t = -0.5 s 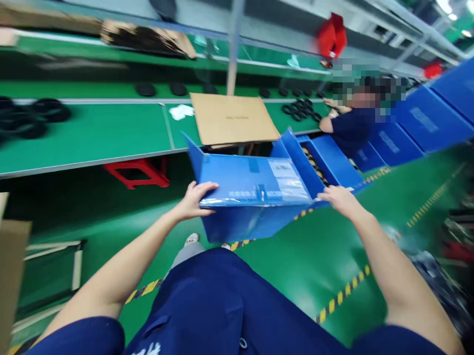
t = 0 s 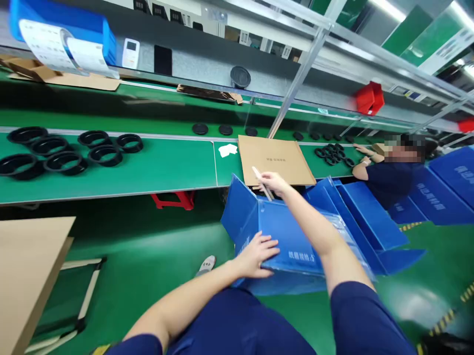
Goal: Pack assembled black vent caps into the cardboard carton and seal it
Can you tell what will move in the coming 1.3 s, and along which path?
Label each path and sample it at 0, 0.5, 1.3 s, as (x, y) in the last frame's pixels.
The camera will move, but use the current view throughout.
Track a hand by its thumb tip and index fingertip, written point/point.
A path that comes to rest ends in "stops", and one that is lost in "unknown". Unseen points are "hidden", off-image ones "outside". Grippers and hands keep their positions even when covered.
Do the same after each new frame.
blue corrugated plastic box: (289, 237) (270, 223) (305, 247)
silver utility knife: (259, 177) (228, 160) hidden
left hand: (273, 278)/(280, 252) (268, 281)/(280, 262) (280, 255)/(281, 254)
right hand: (257, 181)/(258, 181) (243, 163)/(242, 158) (311, 286)/(322, 275)

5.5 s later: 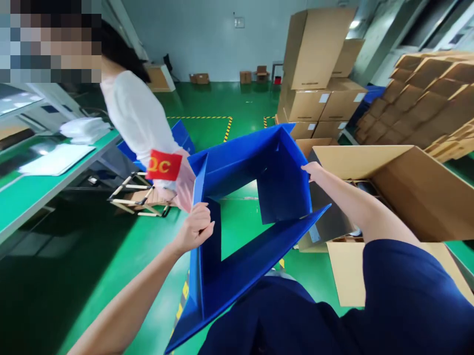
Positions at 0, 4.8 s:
blue corrugated plastic box: (248, 222) (356, 20)
left hand: (214, 223)/(204, 235) (340, 39)/(344, 36)
right hand: (306, 159)/(302, 164) (345, 29)/(348, 28)

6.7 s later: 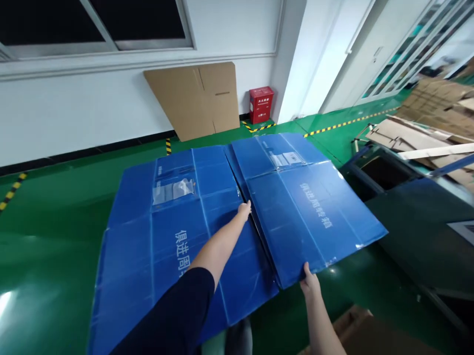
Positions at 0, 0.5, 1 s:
blue corrugated plastic box: (304, 202) (303, 199) (289, 180)
left hand: (253, 198)/(251, 199) (262, 205)/(259, 206) (257, 205)/(254, 204)
right hand: (304, 263)/(305, 263) (304, 268)/(304, 268) (299, 251)/(300, 257)

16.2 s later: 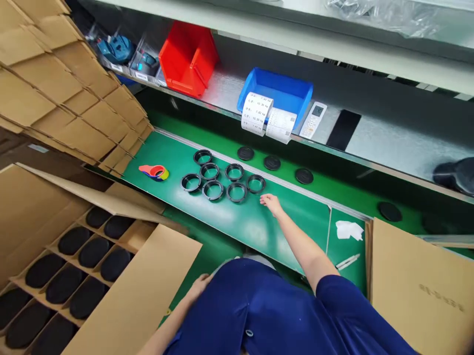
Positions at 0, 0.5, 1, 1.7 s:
round black vent cap: (245, 153) (245, 153) (239, 155) (250, 195)
left hand: (220, 273)/(213, 277) (221, 225)/(222, 231) (225, 183)/(231, 187) (233, 182)/(250, 180)
right hand: (262, 198)/(260, 198) (250, 156)/(249, 159) (243, 159)/(248, 161) (261, 193)/(255, 188)

